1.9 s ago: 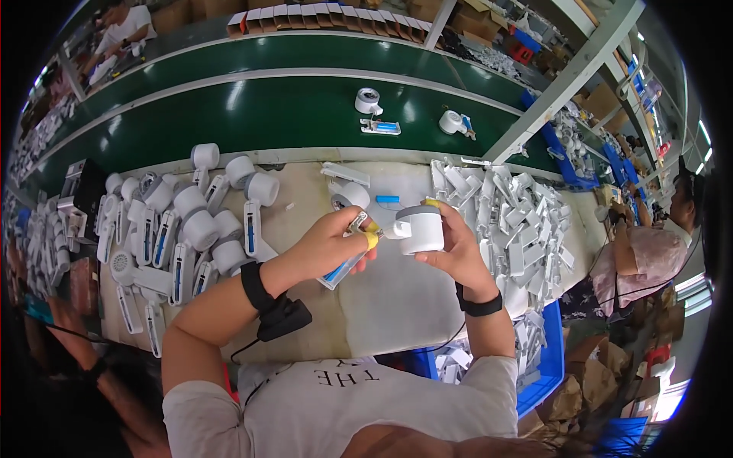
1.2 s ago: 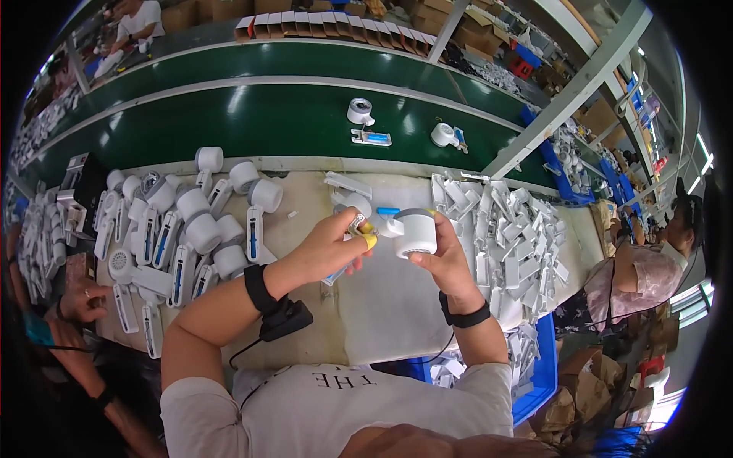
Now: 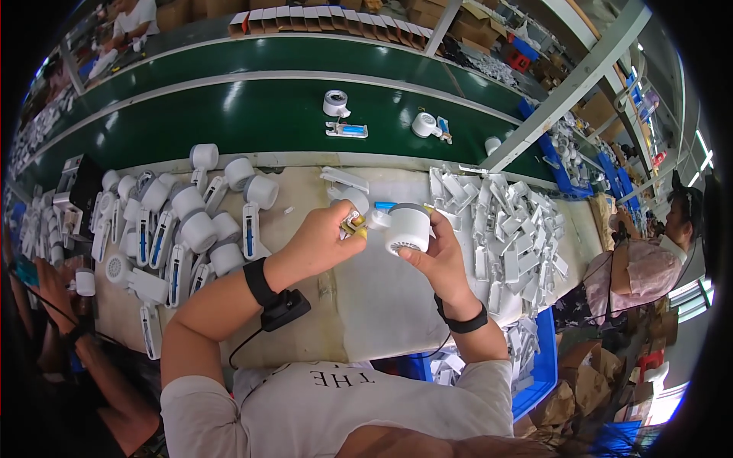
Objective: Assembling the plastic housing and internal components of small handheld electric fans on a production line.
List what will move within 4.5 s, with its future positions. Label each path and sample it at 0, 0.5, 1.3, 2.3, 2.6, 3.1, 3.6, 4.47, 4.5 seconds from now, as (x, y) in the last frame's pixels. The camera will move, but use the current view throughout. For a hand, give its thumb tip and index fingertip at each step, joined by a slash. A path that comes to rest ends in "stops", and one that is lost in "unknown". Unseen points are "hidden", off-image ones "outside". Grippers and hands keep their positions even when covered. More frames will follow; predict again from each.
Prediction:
white handheld fan with wired handle: (400, 228) (388, 237) (381, 247) (355, 214) (343, 217) (331, 223) (323, 219) (124, 131) (115, 137)
white plastic handle cover: hidden hidden hidden hidden (393, 261) (363, 248) (365, 267) (128, 196) (128, 196)
left hand: (360, 236)/(359, 224) (355, 254)/(354, 232) (351, 267)/(349, 249) (363, 231)/(374, 221) (354, 231)/(361, 220) (346, 238)/(346, 222) (341, 247)/(338, 216) (137, 162)/(132, 149) (119, 166)/(112, 157)
right hand: (402, 251)/(418, 209) (404, 261)/(399, 210) (399, 263)/(383, 222) (499, 255)/(512, 246) (398, 275)/(413, 236) (351, 264)/(370, 215) (367, 285)/(386, 267) (289, 244)/(284, 227) (294, 236)/(290, 219)

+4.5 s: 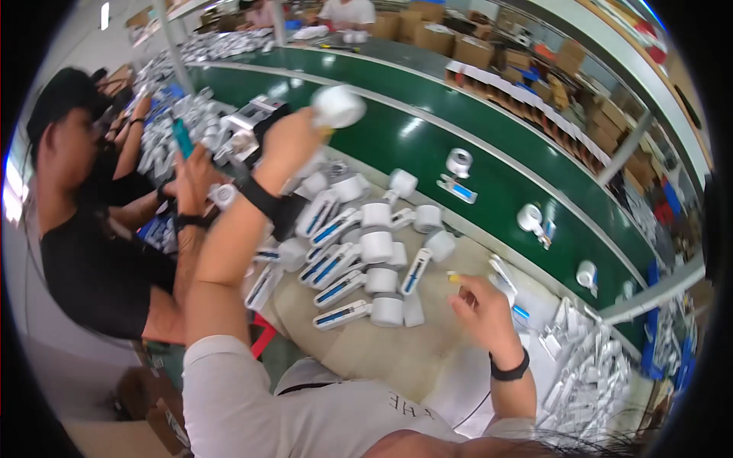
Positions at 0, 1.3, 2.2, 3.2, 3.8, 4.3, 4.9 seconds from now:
white handheld fan with wired handle: (458, 171) (463, 282) (508, 341) (449, 324) (486, 292) (472, 285) (453, 277)
white plastic handle cover: hidden hidden hidden hidden hidden (515, 353) (506, 335)
left hand: (324, 140)/(319, 127) (502, 260)/(507, 265) (497, 346)/(503, 333) (471, 354)/(474, 342) (520, 322)/(526, 325) (506, 322)/(514, 312) (490, 308)/(500, 295)
right hand: (452, 297)/(455, 281) (490, 326)/(526, 297) (521, 354)/(542, 345) (499, 360)/(516, 327) (538, 417)/(560, 410) (504, 365)/(536, 341) (495, 346)/(527, 316)

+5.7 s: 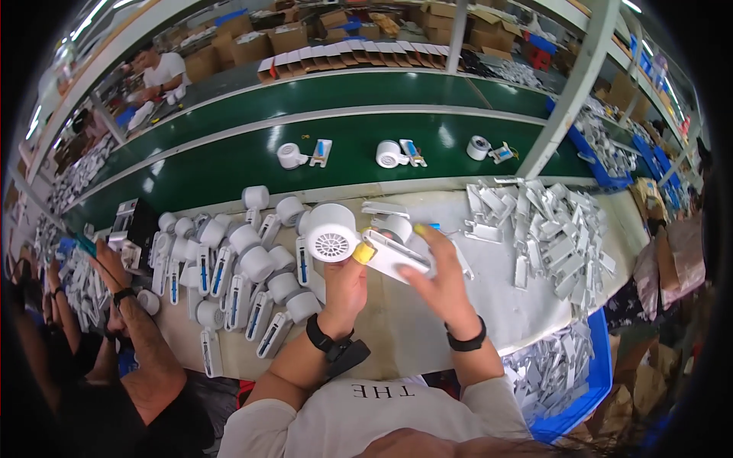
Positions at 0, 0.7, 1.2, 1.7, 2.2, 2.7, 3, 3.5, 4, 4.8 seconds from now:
white handheld fan with wired handle: (342, 239) (292, 232) (227, 236) (174, 224) hidden hidden hidden hidden hidden hidden
white handheld fan with wired handle: (297, 156) (297, 156) (297, 156) (297, 156) (278, 158) (364, 184) (411, 254) (447, 243) (443, 246) (402, 259)
white plastic handle cover: (393, 259) (330, 261) (277, 254) hidden hidden hidden hidden hidden hidden hidden
left hand: (365, 249)/(367, 228) (308, 252)/(302, 222) (241, 242)/(245, 223) (167, 229)/(164, 228) (200, 209)/(195, 194) (338, 183)/(357, 179) (380, 218)/(401, 234) (415, 261)/(416, 256) (403, 269)/(403, 252) (393, 286)/(391, 279)
right hand: (401, 270)/(411, 240) (338, 279)/(336, 272) (290, 282)/(297, 271) (320, 179)/(326, 172) (292, 165)/(293, 159) (359, 237)/(361, 198) (415, 286)/(422, 224) (450, 259)/(459, 220) (453, 271)/(461, 214) (424, 268)/(415, 230)

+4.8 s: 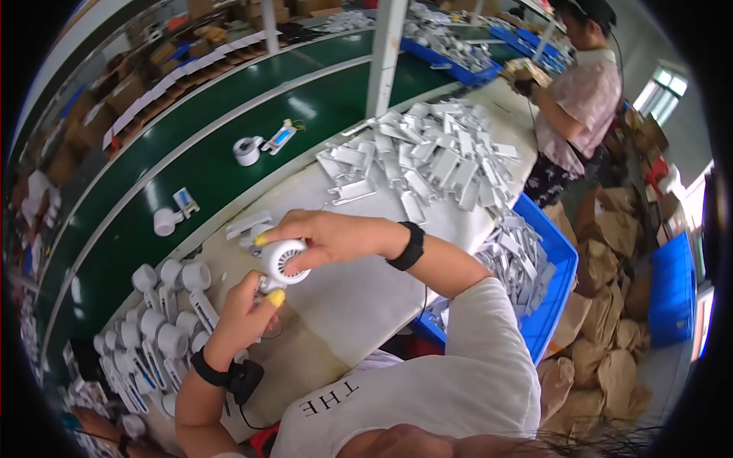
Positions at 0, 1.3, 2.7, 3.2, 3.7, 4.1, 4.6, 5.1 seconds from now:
white handheld fan with wired handle: (281, 266) (233, 255) (151, 322) (104, 354) hidden hidden hidden hidden
white handheld fan with wired handle: (170, 218) (170, 218) (170, 218) (170, 218) (125, 247) (259, 222) (314, 235) (317, 245)
white handheld fan with wired handle: (254, 149) (254, 149) (254, 149) (254, 149) (254, 149) (186, 190) (192, 177) (251, 243)
white plastic handle cover: hidden (342, 233) (256, 289) hidden hidden hidden hidden hidden
left hand: (282, 299)/(278, 293) (258, 257)/(259, 239) (217, 290)/(203, 274) (104, 363)/(97, 363) (100, 284)/(94, 278) (211, 197)/(213, 197) (214, 183)/(200, 169) (218, 243)/(239, 214)
right hand: (293, 272)/(265, 240) (338, 256)/(345, 217) (265, 311)/(270, 288) (175, 243)/(171, 241) (158, 242)/(157, 233) (303, 221)/(302, 213) (336, 254)/(326, 233) (297, 270)/(273, 218)

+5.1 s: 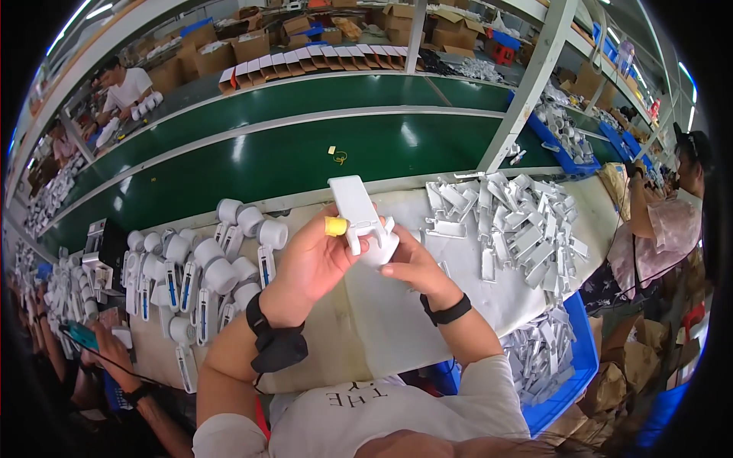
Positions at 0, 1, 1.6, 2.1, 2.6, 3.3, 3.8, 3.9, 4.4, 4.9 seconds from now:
white handheld fan with wired handle: (369, 229) (408, 245) (403, 239) (401, 246) (373, 282) (341, 242) (314, 238) (310, 241) (302, 248) (302, 242)
white plastic handle cover: hidden hidden hidden hidden hidden hidden (354, 257) (349, 259) (346, 282) (364, 260)
left hand: (333, 215)/(358, 201) (360, 273)/(351, 239) (357, 264)/(362, 259) (361, 273)/(363, 264) (364, 307)/(358, 288) (343, 258)/(354, 250) (326, 249)/(331, 235) (321, 250)/(327, 235) (320, 260)/(323, 240) (318, 253)/(321, 235)
right hand: (383, 271)/(376, 218) (411, 253)/(399, 224) (403, 268)/(394, 205) (400, 274)/(390, 213) (392, 293)/(376, 246) (493, 272)/(499, 262) (364, 280)/(361, 244) (362, 275)/(358, 239) (361, 297)/(350, 261) (373, 277)/(371, 237)

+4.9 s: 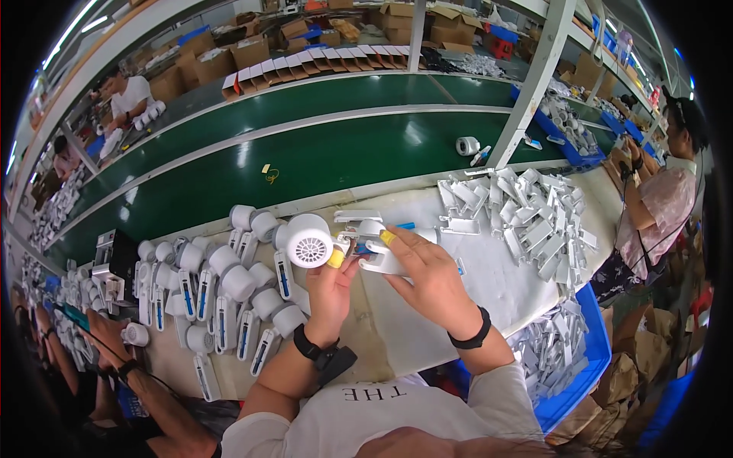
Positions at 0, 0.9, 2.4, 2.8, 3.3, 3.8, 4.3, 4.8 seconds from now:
white handheld fan with wired handle: (318, 244) (325, 249) (156, 228) (157, 269) hidden hidden hidden hidden
white handheld fan with wired handle: (471, 148) (471, 148) (471, 148) (471, 148) (415, 141) (359, 193) (364, 300) (381, 269)
left hand: (337, 254)/(338, 237) (350, 257)/(346, 232) (163, 242)/(156, 237) (155, 287)/(149, 269) (198, 255)/(199, 229) (389, 261)/(369, 210) (343, 257)/(372, 236) (355, 254)/(368, 244)
right hand: (393, 276)/(390, 236) (388, 274)/(392, 267) (397, 275)/(390, 264) (439, 181)/(438, 176) (415, 153)/(423, 129) (380, 177)/(380, 155) (383, 295)/(383, 231) (404, 281)/(413, 226)

